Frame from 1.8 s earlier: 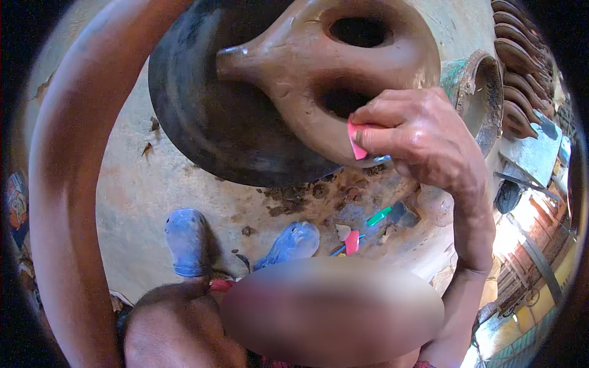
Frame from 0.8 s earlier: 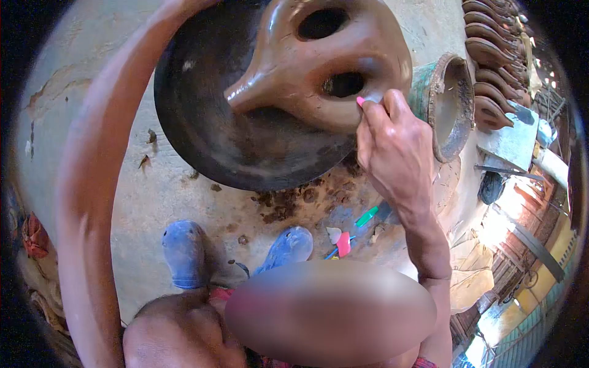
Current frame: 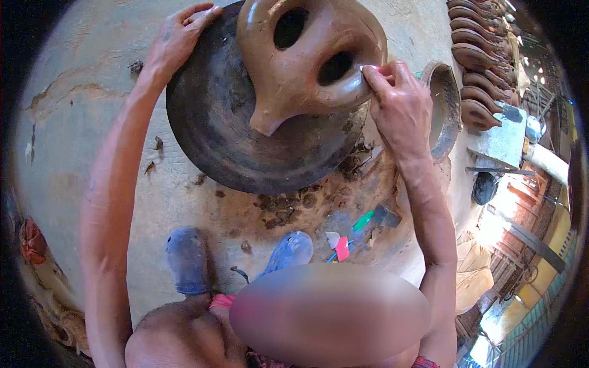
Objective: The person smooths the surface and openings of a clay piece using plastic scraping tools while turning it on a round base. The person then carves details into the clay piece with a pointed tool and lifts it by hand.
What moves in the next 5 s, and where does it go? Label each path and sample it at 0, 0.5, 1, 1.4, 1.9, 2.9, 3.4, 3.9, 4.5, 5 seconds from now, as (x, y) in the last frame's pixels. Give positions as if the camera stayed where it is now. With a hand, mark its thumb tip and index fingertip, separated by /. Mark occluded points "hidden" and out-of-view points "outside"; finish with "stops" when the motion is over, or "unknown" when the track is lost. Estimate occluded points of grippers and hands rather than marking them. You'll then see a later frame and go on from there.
brown clay vase with two holes: (310, 52) (282, 40) (241, 91) (264, 142) (284, 139) (241, 125) (239, 109) (237, 94) (236, 107) (254, 136)
round black turntable: (267, 95) (263, 101) (264, 91) (258, 82) (265, 91) (271, 87) (270, 90) (270, 94) (261, 94) (253, 93)
small pinkish-red plastic scraper: (364, 68) (326, 58) (260, 66) (243, 143) (327, 133) (244, 179) (255, 144) (269, 104) (268, 128) (309, 153)
left hand: (212, 12)/(212, 9) (178, 65)/(168, 60) (224, 203)/(226, 169) (199, 211)/(207, 156) (190, 140)/(193, 127) (181, 53)/(191, 54) unknown
right hand: (377, 86)/(368, 70) (341, 75)/(331, 57) (275, 67)/(270, 59) (260, 154)/(255, 146) (341, 129)/(342, 116) (274, 184)/(250, 178) unknown

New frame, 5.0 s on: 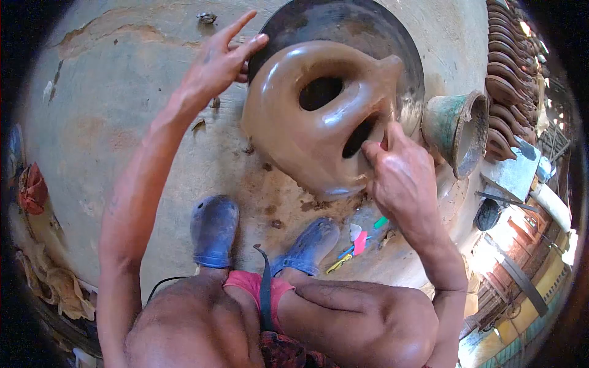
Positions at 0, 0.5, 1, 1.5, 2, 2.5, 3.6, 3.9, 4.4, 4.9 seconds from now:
brown clay vase with two holes: (327, 117) (333, 123) (350, 129) (362, 127) (358, 126) (344, 125) (340, 119) (343, 112) (330, 110) (337, 111)
round black turntable: (336, 78) (339, 86) (340, 87) (339, 89) (340, 89) (342, 89) (343, 73) (343, 73) (335, 76) (336, 78)
small pinkish-red plastic scraper: (383, 144) (394, 124) (403, 162) (413, 148) (424, 133) (375, 142) (405, 203) (379, 191) (236, 134) (250, 144)
left hand: (267, 39)/(256, 15) (259, 60)/(238, 35) (260, 98)/(233, 67) (274, 133)/(245, 103) (269, 125)/(236, 93) (261, 103)/(232, 69) (257, 90)/(226, 56) (261, 79)/(231, 44) (276, 31)/(262, 6) (288, 27)/outside
right hand: (375, 159)/(381, 159) (399, 141)/(385, 123) (393, 177)/(389, 161) (398, 150)/(400, 157) (435, 126)/(437, 116) (396, 150)/(392, 140) (403, 198)/(406, 199) (410, 203)/(410, 197) (283, 129)/(239, 113) (251, 90)/(235, 102)

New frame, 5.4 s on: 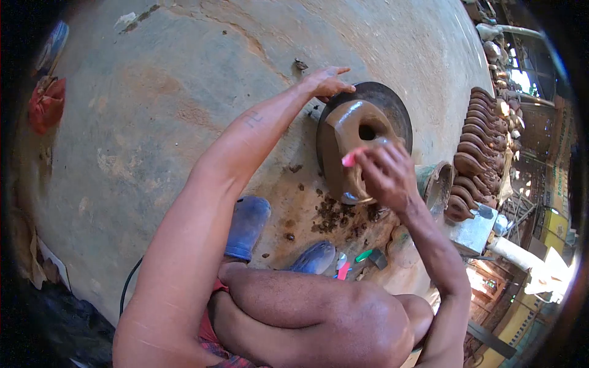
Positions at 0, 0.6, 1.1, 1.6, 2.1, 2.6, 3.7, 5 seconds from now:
brown clay vase with two holes: (361, 150) (360, 148) (356, 154) (355, 150) (350, 151) (348, 150) (349, 157) (354, 154)
small pinkish-red plastic scraper: (349, 160) (346, 154) (339, 132) (373, 219) (412, 153) (393, 177) (395, 222) (397, 216)
left hand: (358, 92)/(350, 69) (358, 91)/(349, 66) (359, 90)/(350, 67) (354, 91)/(346, 70) (342, 100)/(334, 77) (338, 103)/(329, 80) (322, 131)/(310, 103) (324, 159)/(307, 123)
right hand: (367, 163)/(357, 149) (358, 173)/(349, 156) (353, 150)/(350, 134) (380, 228)/(380, 219) (414, 160)/(416, 150) (394, 187)/(394, 177) (396, 225)/(402, 219) (399, 219)/(401, 215)

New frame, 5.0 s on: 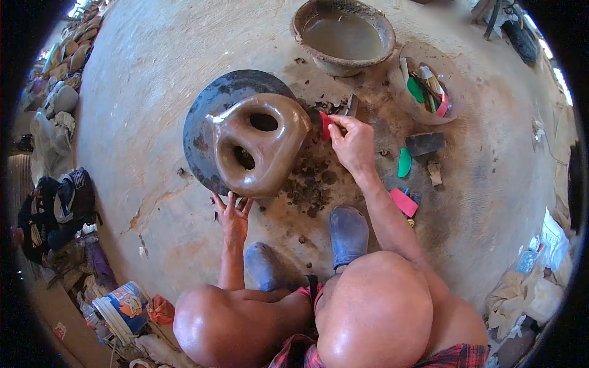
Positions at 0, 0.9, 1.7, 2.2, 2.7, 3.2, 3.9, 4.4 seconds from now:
brown clay vase with two holes: (258, 143) (258, 133) (260, 132) (259, 134) (262, 131) (266, 130) stops
small pinkish-red plastic scraper: (325, 125) (321, 112) (320, 127) (296, 174) (300, 155) (321, 114) (296, 171) (349, 163)
left hand: (231, 193)/(212, 188) (245, 192)/(231, 183) (246, 192)/(228, 183) (246, 192)/(229, 184) (249, 190)/(232, 182) (251, 190)/(229, 185) (258, 188)/(239, 183) (256, 188)/(240, 184)
right hand: (331, 124)/(329, 117) (326, 113)/(327, 107) (325, 132)/(325, 127) (307, 177)/(304, 173) (306, 161)/(304, 153) (324, 117)/(318, 109) (308, 174)/(296, 172) (342, 164)/(345, 160)

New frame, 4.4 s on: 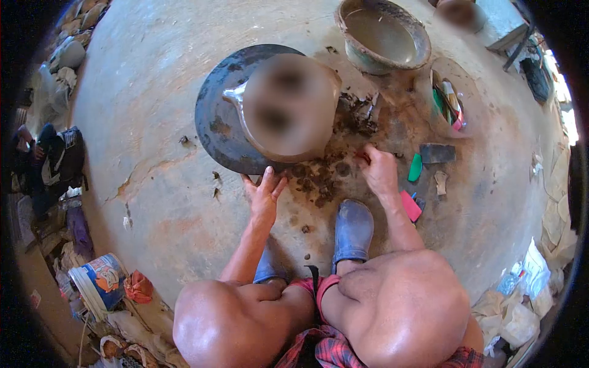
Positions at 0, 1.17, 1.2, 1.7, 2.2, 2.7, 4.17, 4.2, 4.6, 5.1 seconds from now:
brown clay vase with two holes: (285, 106) (275, 111) (274, 112) (284, 113) (282, 113) stops
small pinkish-red plastic scraper: (365, 158) (370, 175) stops
blue pointed carving tool: (414, 196) (420, 216) (416, 218) (417, 227) (407, 147) (385, 133) (377, 138) (377, 138) (366, 150) (350, 165)
left hand: (269, 168)/(250, 161) (253, 172)/(239, 167) (252, 172)/(238, 167) (258, 175)/(206, 139) (285, 180)/(229, 131) (285, 176)/(232, 130) (281, 173)/(233, 131) stops
right hand: (360, 158)/(364, 154) (407, 216)/(413, 217) (403, 218)/(410, 217) (418, 238)/(418, 231) (368, 152)/(367, 140) (350, 141)/(348, 132) (344, 147)/(343, 145) (343, 148)/(342, 145) (336, 159)/(335, 157) (324, 176)/(326, 172)

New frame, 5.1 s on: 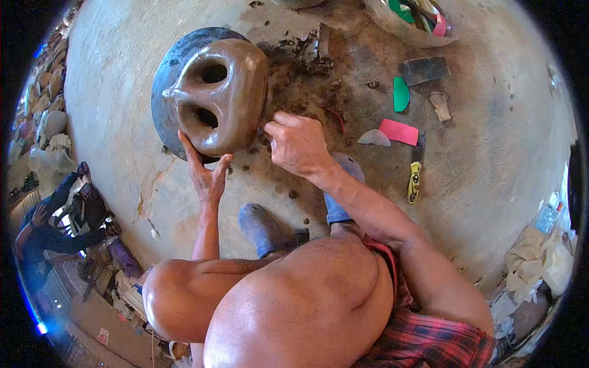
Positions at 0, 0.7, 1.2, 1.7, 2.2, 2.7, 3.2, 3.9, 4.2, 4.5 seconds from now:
blue pointed carving tool: (262, 131) (264, 133) (257, 124) (257, 111) (259, 92) (261, 78) (266, 72) (278, 86) (313, 73) (279, 123)
left hand: (233, 154)/(179, 132) (235, 152)/(180, 132) (234, 153)/(180, 133) (237, 153)/(181, 134) (236, 154)/(180, 135) (237, 154)/(181, 135) (237, 156)/(180, 135) (234, 159)/(178, 136) (232, 162)/(176, 137) (214, 168)/(170, 138)
right hand: (274, 141)/(274, 137) (261, 139)/(266, 135) (263, 130)/(271, 129) (263, 114)/(269, 115) (264, 95)/(273, 96) (268, 80)/(275, 80) (270, 73)/(277, 75) (291, 90)/(299, 88) (291, 100)/(306, 86) (273, 140)/(281, 124)

